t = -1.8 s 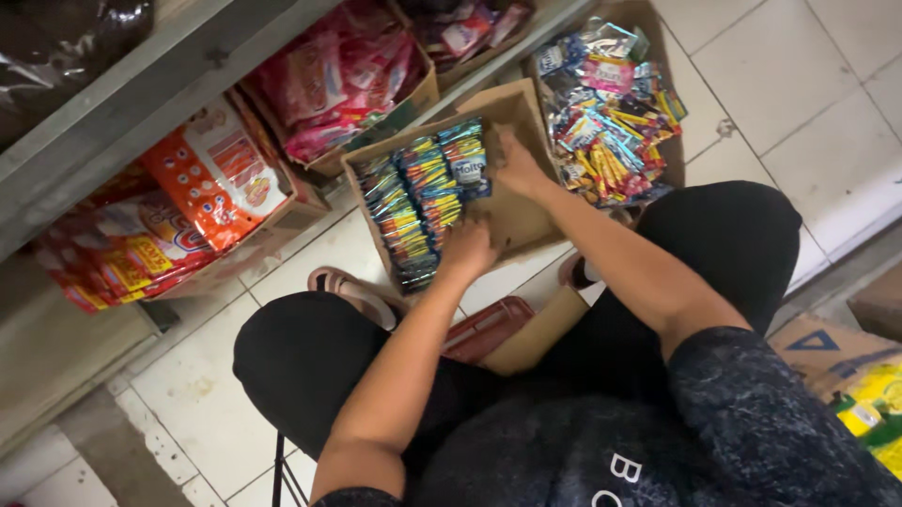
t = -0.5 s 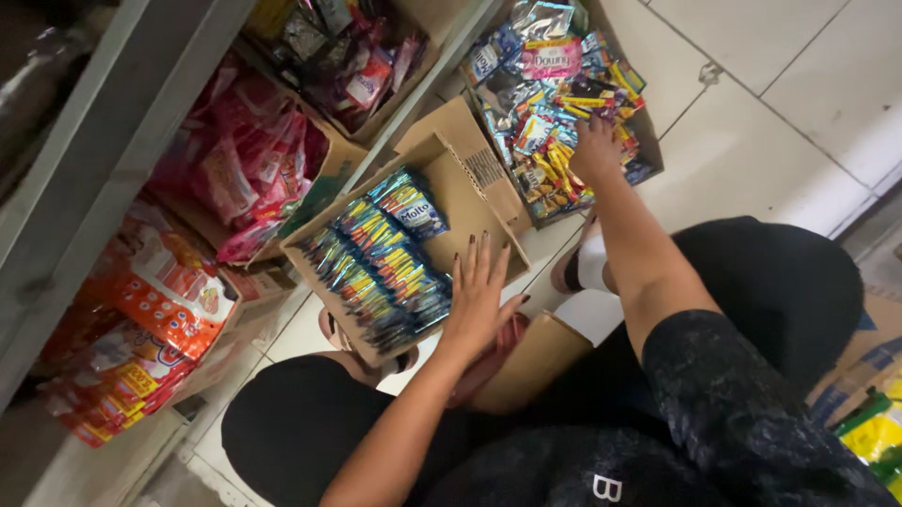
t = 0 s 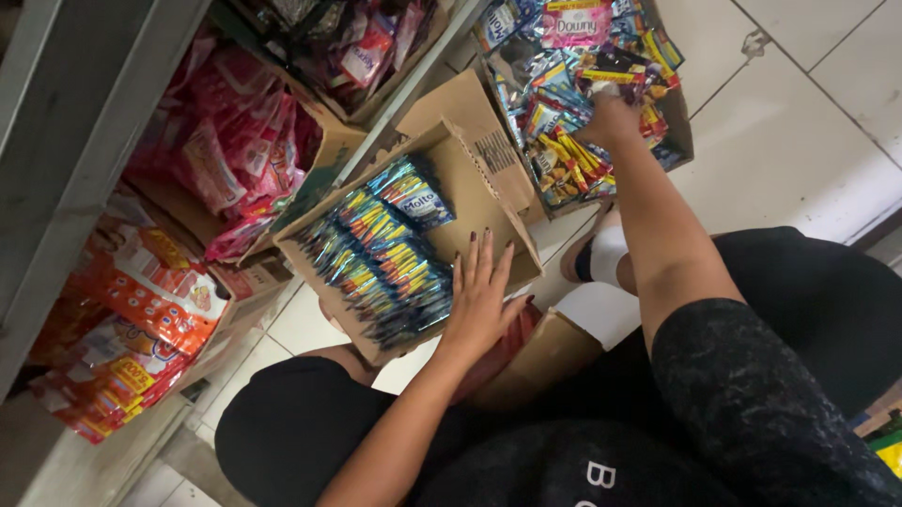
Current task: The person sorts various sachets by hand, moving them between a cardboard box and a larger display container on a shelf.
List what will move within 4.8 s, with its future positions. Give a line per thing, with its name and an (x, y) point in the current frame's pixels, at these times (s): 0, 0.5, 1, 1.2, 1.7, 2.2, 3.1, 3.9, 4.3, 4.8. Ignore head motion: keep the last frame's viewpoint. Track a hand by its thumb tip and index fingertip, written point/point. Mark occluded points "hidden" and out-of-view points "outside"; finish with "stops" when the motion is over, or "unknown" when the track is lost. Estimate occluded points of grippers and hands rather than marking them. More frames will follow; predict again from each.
bunch of blue Molto sachets: (558, 101) (560, 93) (564, 102) (520, 163) (432, 269) (406, 308) (458, 387) (387, 325) (395, 312) (400, 319)
left hand: (527, 298)/(508, 243) (529, 303)/(511, 251) (520, 289)/(490, 247) (502, 257)/(477, 217) (438, 254)/(440, 236) (382, 284)/(405, 263) (404, 323)/(469, 310) (324, 303)/(361, 266) (325, 291)/(367, 253) (346, 288)/(384, 258)
right hand: (574, 139)/(595, 104) (578, 142)/(587, 124) (577, 115)/(578, 87) (536, 165)/(522, 134) (446, 273)/(454, 248) (450, 251)/(450, 237) (423, 292)/(398, 308) (441, 293)/(440, 280) (442, 301)/(426, 282) (430, 294)/(419, 273)

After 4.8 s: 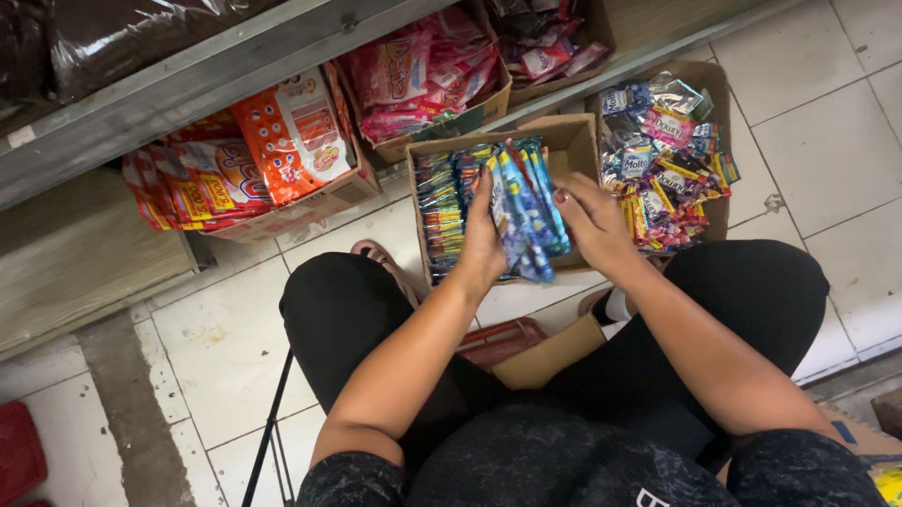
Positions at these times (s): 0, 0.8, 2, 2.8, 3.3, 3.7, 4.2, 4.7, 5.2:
bunch of blue Molto sachets: (521, 210) (524, 207) (537, 196) (523, 211) (535, 199) (543, 205) (537, 203) (531, 208) (528, 194)
left hand: (486, 171)/(525, 165) (500, 171)/(517, 158) (526, 180)/(515, 163) (517, 175)/(507, 162) (529, 176)/(521, 162) (534, 213)/(529, 195) (526, 217)/(523, 200) (528, 223)/(526, 191) (538, 238)/(530, 228)
right hand: (558, 199)/(547, 186) (533, 228)/(532, 185) (588, 168)/(532, 172) (537, 225)/(554, 136) (537, 233)/(535, 192) (538, 233)/(547, 199) (526, 218)/(541, 192) (518, 228)/(530, 210) (519, 219)/(536, 199)

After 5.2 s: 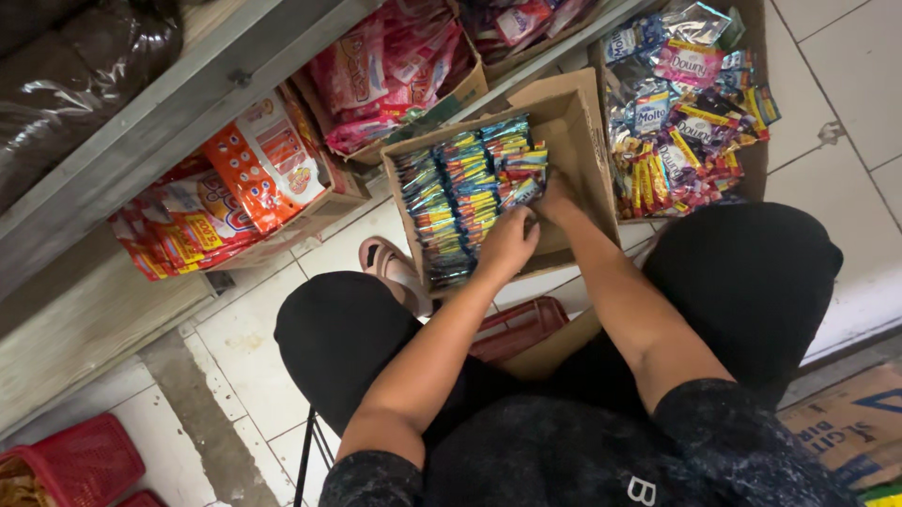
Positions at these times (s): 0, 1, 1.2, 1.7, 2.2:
left hand: (537, 228)/(529, 216) (530, 249)/(524, 232) (526, 249)/(520, 231) (534, 248)/(528, 232) (514, 239)/(516, 227)
right hand: (523, 199)/(542, 174) (529, 197)/(541, 162) (529, 192)/(532, 147) (540, 218)/(546, 204) (523, 240)/(521, 234)

